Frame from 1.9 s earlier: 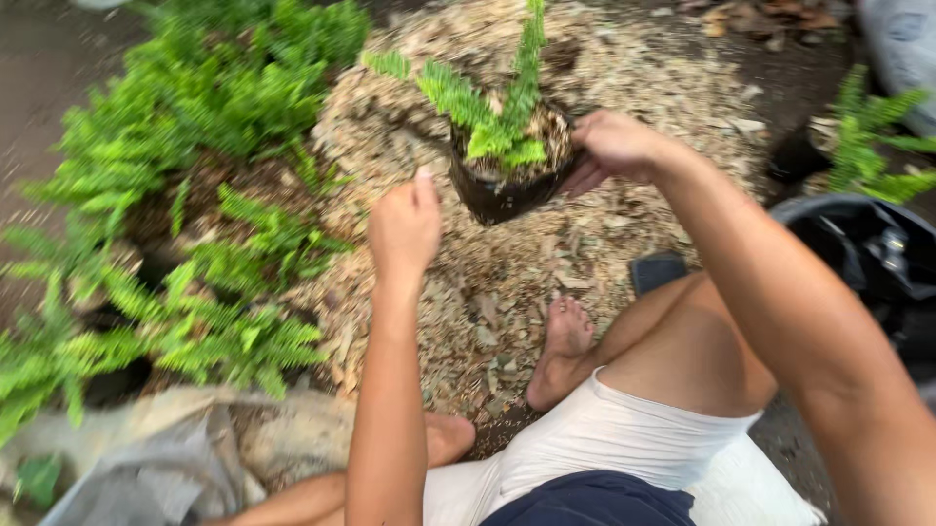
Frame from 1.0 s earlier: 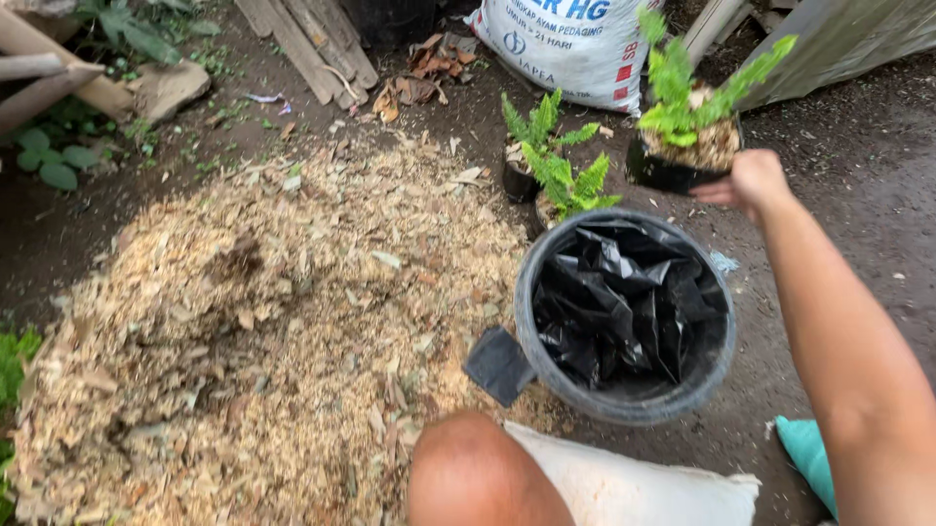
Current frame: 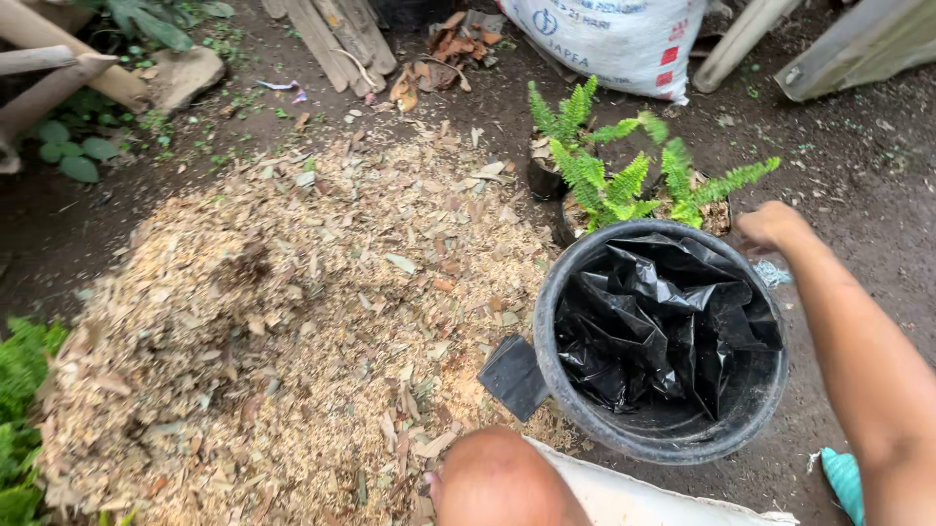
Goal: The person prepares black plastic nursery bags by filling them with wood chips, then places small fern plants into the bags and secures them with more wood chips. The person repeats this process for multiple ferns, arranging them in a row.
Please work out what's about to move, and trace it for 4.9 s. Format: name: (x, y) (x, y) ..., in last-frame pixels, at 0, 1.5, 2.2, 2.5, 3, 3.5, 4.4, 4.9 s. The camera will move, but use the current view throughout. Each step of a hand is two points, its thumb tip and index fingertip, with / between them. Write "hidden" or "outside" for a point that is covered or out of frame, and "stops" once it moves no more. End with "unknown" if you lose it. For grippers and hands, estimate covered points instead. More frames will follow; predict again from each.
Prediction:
left hand: (318, 488)/(327, 495) outside outside outside outside outside outside outside
right hand: (732, 218)/(739, 233) outside outside outside outside outside outside outside

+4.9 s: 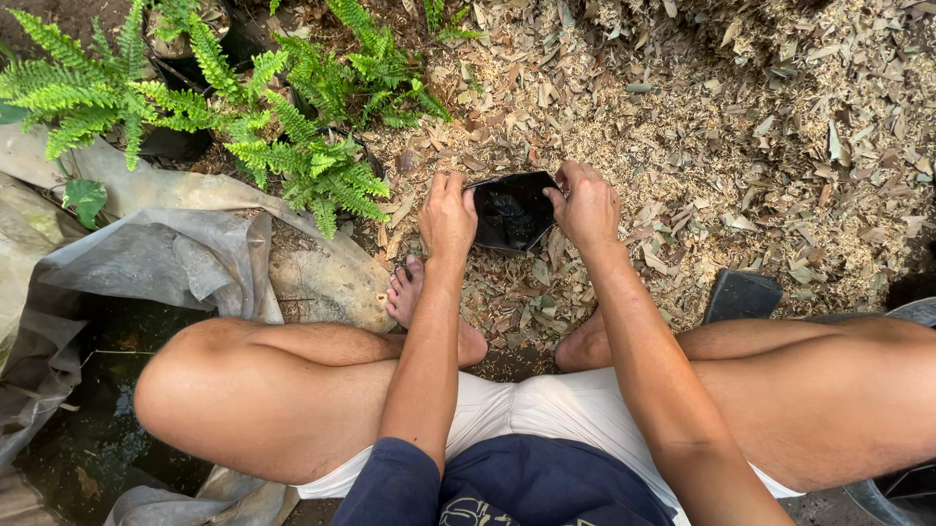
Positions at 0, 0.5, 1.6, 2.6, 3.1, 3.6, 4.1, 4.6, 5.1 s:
handful of wood chips: hidden hidden (654, 79) (612, 98) (504, 195) (460, 181) (468, 193) stops
left hand: (472, 189)/(463, 180) (476, 192)/(473, 184) (496, 185)/(490, 184) (479, 179)/(475, 174) (499, 173)/(506, 163) (480, 175)/(485, 160) (490, 199)/(453, 181) (473, 219)/(449, 187) (472, 216)/(446, 186)
right hand: (544, 184)/(559, 178) (497, 232)/(491, 197) (642, 163)/(642, 166) (620, 138)/(641, 102) (524, 205)/(543, 208) (504, 219)/(504, 209) (539, 214)/(521, 204) (518, 227)/(483, 215) (515, 243)/(516, 231)

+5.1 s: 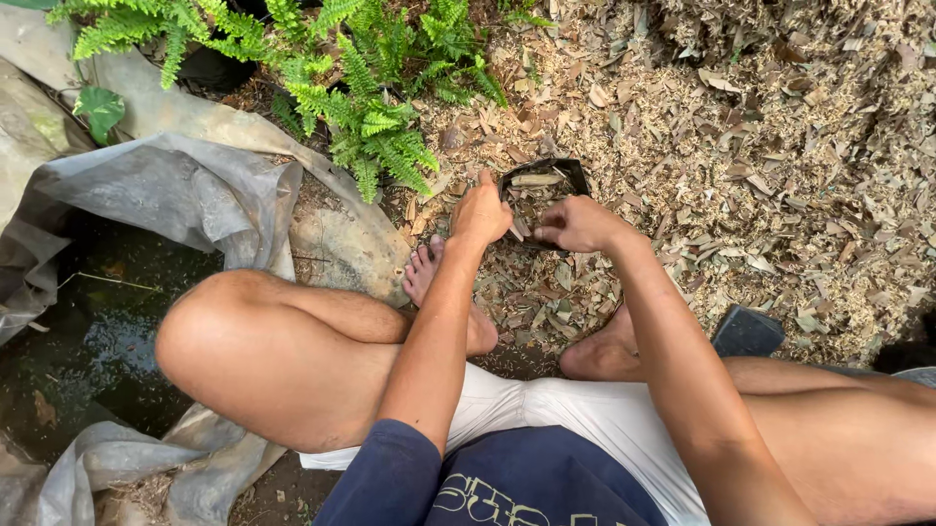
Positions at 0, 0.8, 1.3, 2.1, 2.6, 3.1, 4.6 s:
black plastic nursery bag: (543, 199) (540, 195) (539, 193) (518, 210) (540, 215) (537, 204) (531, 198)
left hand: (500, 208)/(478, 172) (497, 198)/(491, 154) (523, 237)/(526, 239) (528, 254)/(529, 253) (529, 175)/(536, 166) (524, 188)/(509, 160) (511, 167)/(518, 167)
right hand: (539, 244)/(542, 232) (511, 221)/(499, 211) (545, 232)/(535, 232) (542, 239)/(537, 235) (541, 236)/(534, 226) (620, 160)/(646, 114) (519, 213)/(520, 203)

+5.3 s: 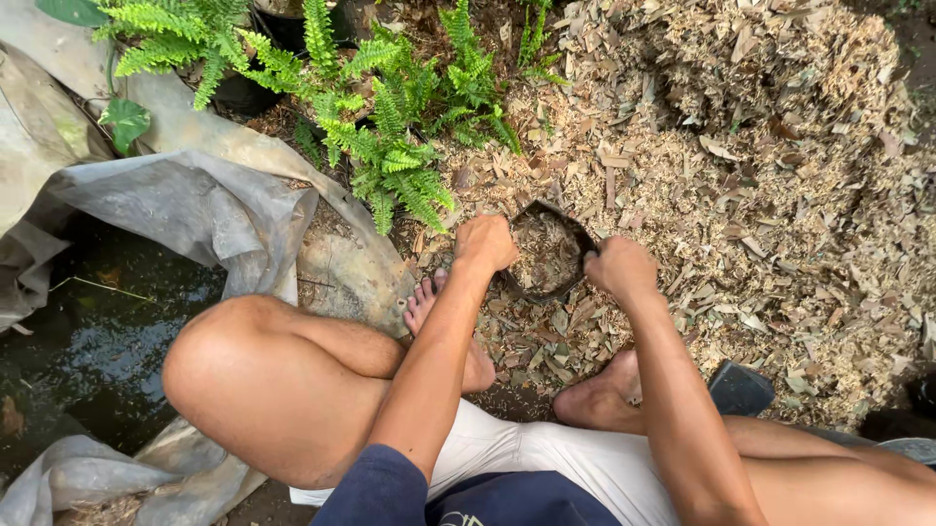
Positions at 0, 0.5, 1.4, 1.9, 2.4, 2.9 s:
left hand: (504, 239)/(496, 236) (529, 196)/(519, 202) (542, 213)/(508, 209) (545, 215)/(510, 208) (546, 216)/(508, 204) (546, 217)/(508, 199)
right hand: (589, 256)/(599, 264) (589, 195)/(598, 197) outside/(546, 3) (543, 2)/outside outside outside

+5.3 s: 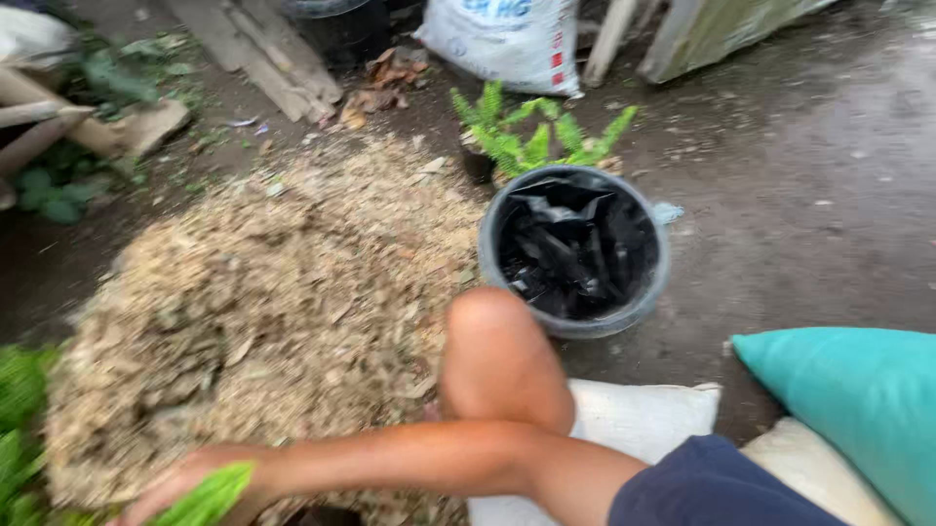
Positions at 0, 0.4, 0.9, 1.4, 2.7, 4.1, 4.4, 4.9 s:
black plastic nursery bag: (322, 517) (322, 517) (322, 517) (322, 517) (322, 517) outside outside outside
small fern plant with root ball: (205, 500) outside outside outside outside outside outside outside
right hand: outside outside outside outside (261, 497)/(263, 485) outside outside outside

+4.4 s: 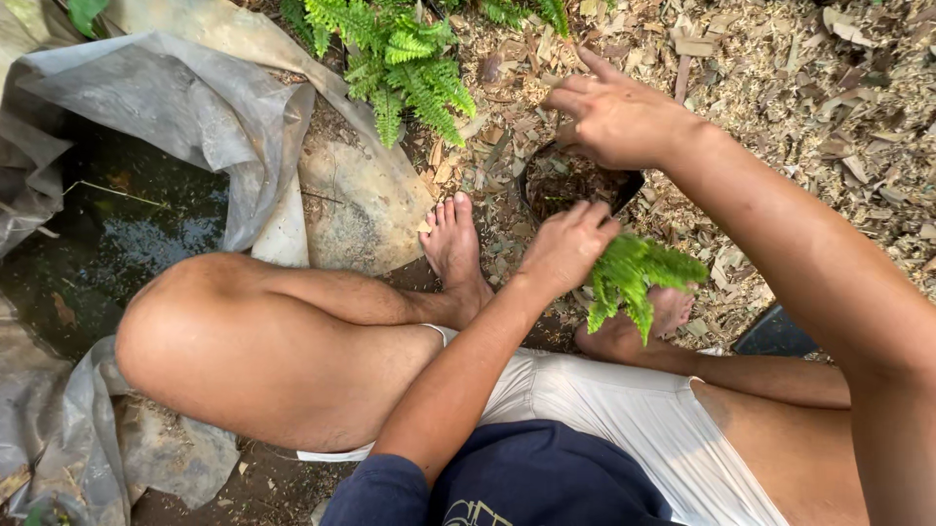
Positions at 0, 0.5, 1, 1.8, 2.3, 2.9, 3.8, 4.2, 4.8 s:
black plastic nursery bag: (578, 183) (587, 196) (606, 201) (573, 174) (586, 185) (580, 182) (574, 195) (575, 197) (578, 172)
small fern plant with root ball: (617, 260) (560, 161) (577, 170) (593, 214) (606, 251) (611, 245) (619, 260) (618, 260) (600, 234)
left hand: (591, 244)/(612, 224) (581, 193)/(566, 164) (588, 187)/(573, 169) (567, 237)/(587, 189) (579, 228)/(606, 211) (589, 238)/(602, 214) (582, 234)/(612, 216) (584, 234)/(610, 218) (563, 226)/(584, 192)
right hand: (584, 151)/(567, 148) (610, 172)/(605, 159) (634, 171)/(630, 156) (587, 188)/(562, 158) (546, 193)/(526, 201) (602, 159)/(581, 150) (552, 185)/(530, 190) (558, 163)/(548, 166) (586, 169)/(582, 161)

